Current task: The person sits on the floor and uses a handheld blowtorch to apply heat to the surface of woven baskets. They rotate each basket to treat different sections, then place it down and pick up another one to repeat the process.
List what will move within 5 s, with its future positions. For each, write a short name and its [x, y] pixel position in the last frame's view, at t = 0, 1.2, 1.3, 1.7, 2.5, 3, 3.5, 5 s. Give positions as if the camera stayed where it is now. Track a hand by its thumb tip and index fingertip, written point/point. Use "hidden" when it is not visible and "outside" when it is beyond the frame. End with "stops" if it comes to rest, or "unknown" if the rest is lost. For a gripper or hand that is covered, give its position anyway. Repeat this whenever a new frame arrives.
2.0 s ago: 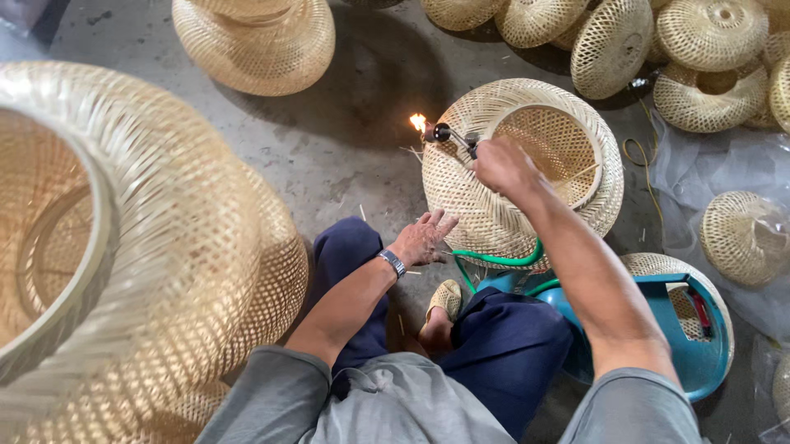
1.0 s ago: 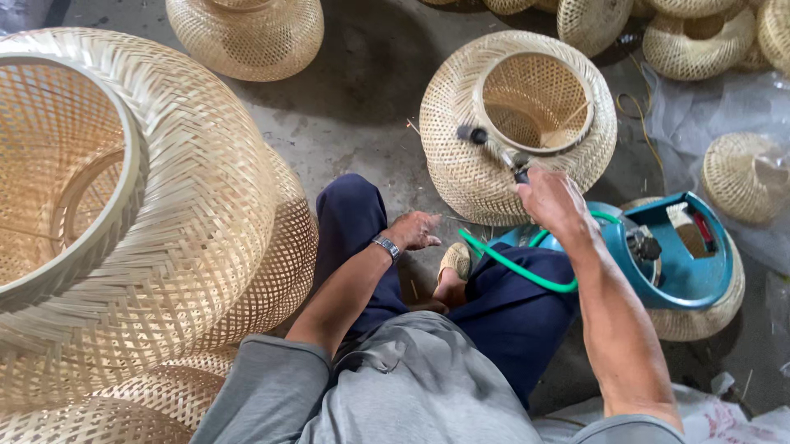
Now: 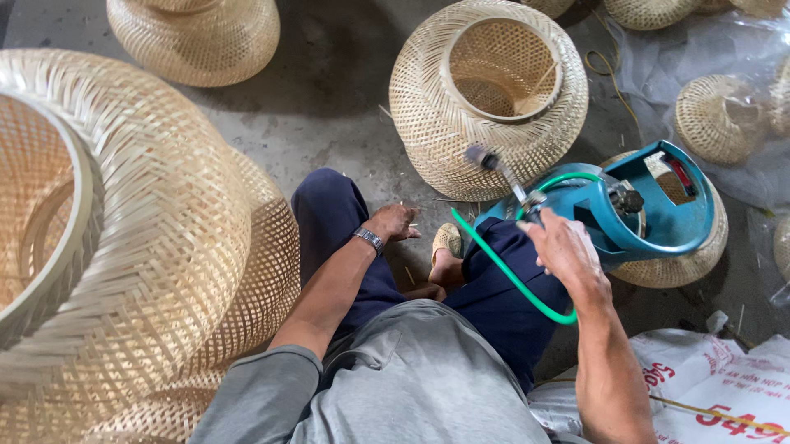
gas blowtorch with green hose: [518, 191] [595, 170] [596, 160] [630, 128] [605, 42] [538, 11] [473, 15] [600, 112]
left hand: [417, 237]/[414, 216] [414, 242]/[415, 217] [414, 242]/[416, 218] [420, 241]/[422, 215] [429, 232]/[430, 205] [433, 229]/[426, 208] [429, 230]/[425, 210] [411, 241]/[411, 221]
right hand: [525, 223]/[539, 230] [582, 198]/[589, 213] [593, 187]/[598, 202] [623, 146]/[626, 165] [602, 61]/[611, 77] [536, 27]/[548, 41] [481, 34]/[499, 47] [597, 135]/[605, 153]

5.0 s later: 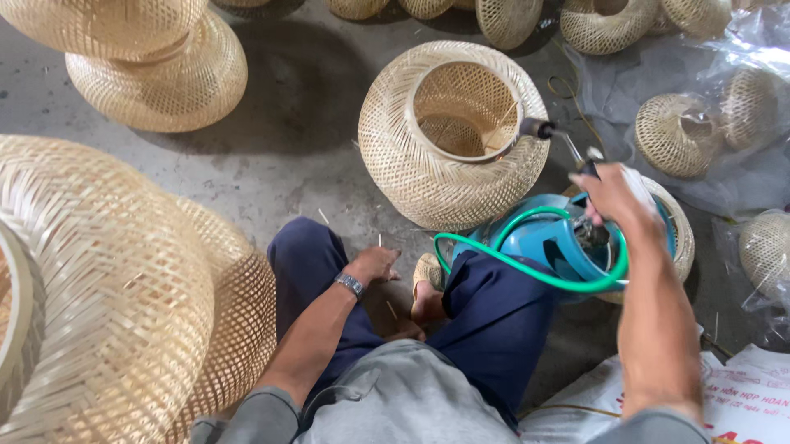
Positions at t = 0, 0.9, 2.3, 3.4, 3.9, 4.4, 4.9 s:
gas blowtorch with green hose: [575, 153] [578, 106] [549, 162] [635, 139] [554, 186] [535, 184] [599, 168]
round woven bamboo basket: [454, 126] [458, 128] [342, 32] [391, 23] [355, 104] [380, 148] [422, 182]
left hand: [397, 278]/[396, 256] [444, 58]/[458, 81] [355, 3]/[372, 17] [373, 71]/[385, 86] [350, 98]/[357, 98] [372, 102]/[371, 108] [405, 120]/[399, 124]
right hand: [574, 177]/[582, 193] [553, 137]/[549, 150] [552, 208]/[544, 200] [624, 206]/[617, 188] [572, 240]/[569, 223] [549, 226]/[552, 216] [603, 216]/[602, 208]

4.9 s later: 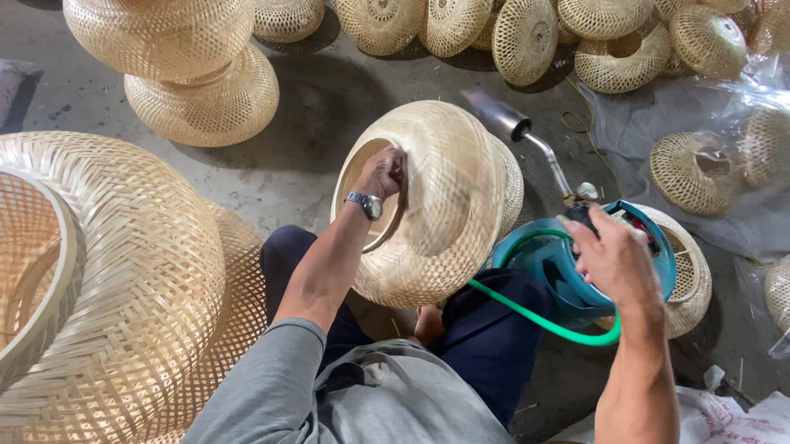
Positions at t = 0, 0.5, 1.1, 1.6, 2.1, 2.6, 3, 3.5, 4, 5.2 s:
gas blowtorch with green hose: [562, 181] [553, 214] [545, 223] [554, 204] [540, 198] [576, 183] [631, 144] [707, 125] [738, 118] [671, 171]
round woven bamboo basket: [420, 202] [409, 167] [415, 212] [409, 184] [412, 194] [419, 155] [421, 166] [421, 186] [410, 171] [404, 46]
left hand: [400, 145]/[395, 148] [411, 139]/[418, 146] [404, 153]/[407, 162] [397, 140]/[408, 153] [386, 146]/[396, 167] [380, 150]/[390, 161] [365, 150]/[374, 160] [338, 147]/[357, 131] [327, 168]/[347, 154] [355, 119]/[369, 103]
right hand: [565, 225]/[568, 220] [570, 260]/[573, 241] [570, 264]/[566, 247] [563, 242]/[564, 241] [559, 238]/[558, 235] [606, 224]/[597, 223] [673, 193]/[659, 199] [774, 163]/[751, 168] outside/[771, 166] [706, 212]/[689, 213]

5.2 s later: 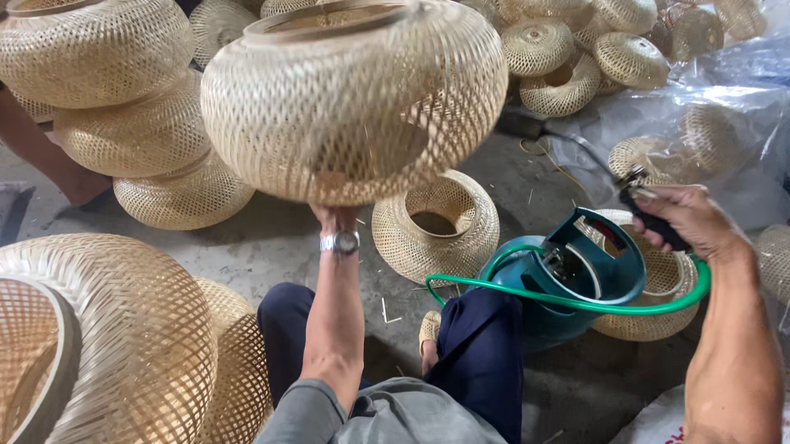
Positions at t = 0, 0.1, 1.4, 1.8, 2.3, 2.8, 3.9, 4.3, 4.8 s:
gas blowtorch with green hose: [605, 169] [589, 179] [525, 198] [486, 194] [509, 150] [577, 93] [627, 165] [618, 133] [627, 132]
round woven bamboo basket: [354, 99] [352, 93] [362, 97] [361, 110] [364, 124] [396, 148] [390, 193] [386, 202] [376, 191]
left hand: [320, 167]/[331, 151] [315, 157]/[326, 142] [310, 141]/[305, 130] [319, 149]/[307, 136] [327, 160]/[315, 143] [332, 175]/[329, 157] [308, 185]/[320, 178] [301, 188]/[318, 182] [298, 192]/[316, 184]
right hand: [642, 200]/[630, 202] [630, 206]/[618, 213] [545, 253]/[549, 236] [518, 238]/[530, 219] [541, 193]/[543, 173] [633, 136]/[619, 141] [680, 196]/[664, 205] [670, 164]/[656, 179] [679, 160]/[664, 170]

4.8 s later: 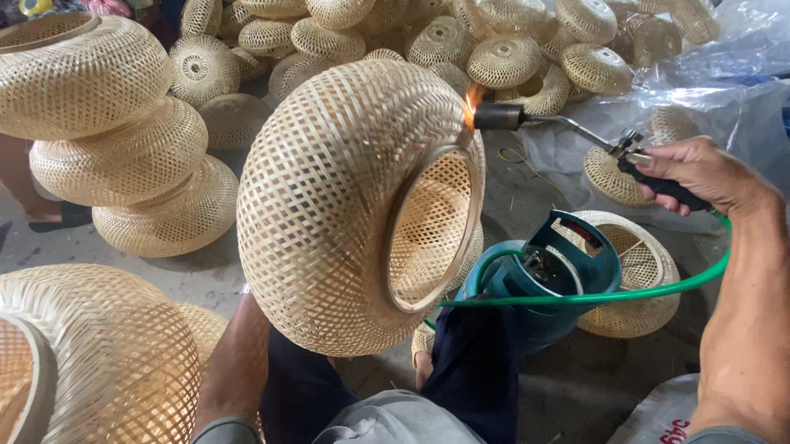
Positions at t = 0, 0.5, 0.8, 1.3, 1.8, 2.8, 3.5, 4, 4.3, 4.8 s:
gas blowtorch with green hose: [595, 139] [592, 133] [589, 115] [590, 123] [602, 134] [604, 182] [603, 201] [589, 215] [587, 210] [570, 212]
round woven bamboo basket: [362, 207] [352, 212] [348, 214] [347, 216] [333, 198] [344, 160] [345, 140] [344, 133] stops
left hand: [285, 212]/[303, 203] [283, 211]/[302, 200] [280, 210]/[299, 198] [275, 207]/[294, 192] [275, 223]/[294, 206] [298, 217]/[314, 198] [295, 202]/[309, 182] [297, 189]/[311, 167] [297, 184]/[310, 167] [287, 175]/[294, 163]
right hand: [644, 164]/[632, 173] [639, 154]/[628, 169] [634, 135]/[626, 150] [637, 141]/[628, 150] [651, 153]/[643, 163] [650, 210]/[637, 209] [641, 229]/[631, 238] [621, 253]/[609, 261] [622, 248]/[607, 256] [606, 247]/[599, 264]

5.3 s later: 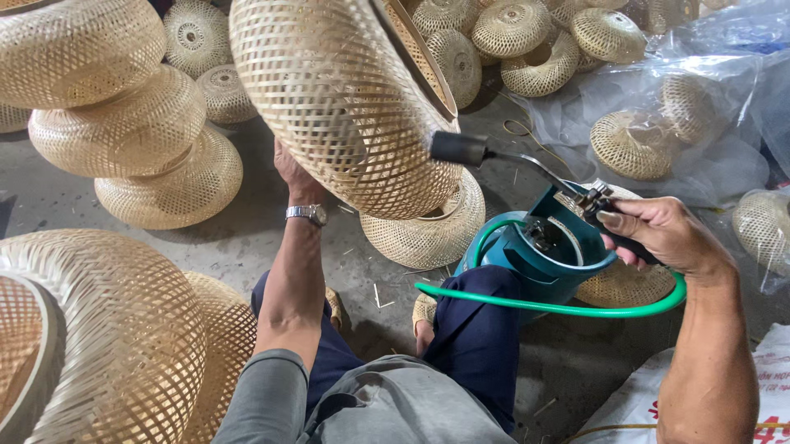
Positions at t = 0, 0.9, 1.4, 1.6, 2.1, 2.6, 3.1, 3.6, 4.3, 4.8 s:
gas blowtorch with green hose: [562, 187] [557, 139] [590, 122] [599, 117] [628, 111] [635, 114] [641, 125] [649, 93] [655, 119] [609, 168]
round woven bamboo basket: [346, 99] [370, 123] [383, 145] [386, 162] [393, 171] [375, 170] [354, 162] [354, 172] [350, 153] [352, 116]
left hand: [283, 129]/[293, 109] [301, 133]/[302, 113] [306, 148]/[311, 131] [311, 152]/[320, 135] [308, 158]/[320, 143] [301, 180]/[317, 167] [292, 179]/[303, 158] [291, 219]/[298, 188] [310, 219]/[314, 196] [323, 182]/[331, 165]
right hand: [608, 214]/[600, 231] [600, 175]/[591, 187] [635, 153]/[625, 163] [660, 145]/[641, 152] [679, 135]/[669, 147] [683, 137]/[670, 146] [689, 145]/[677, 156] [707, 115]/[687, 124] [706, 142]/[679, 147] [649, 195]/[636, 205]

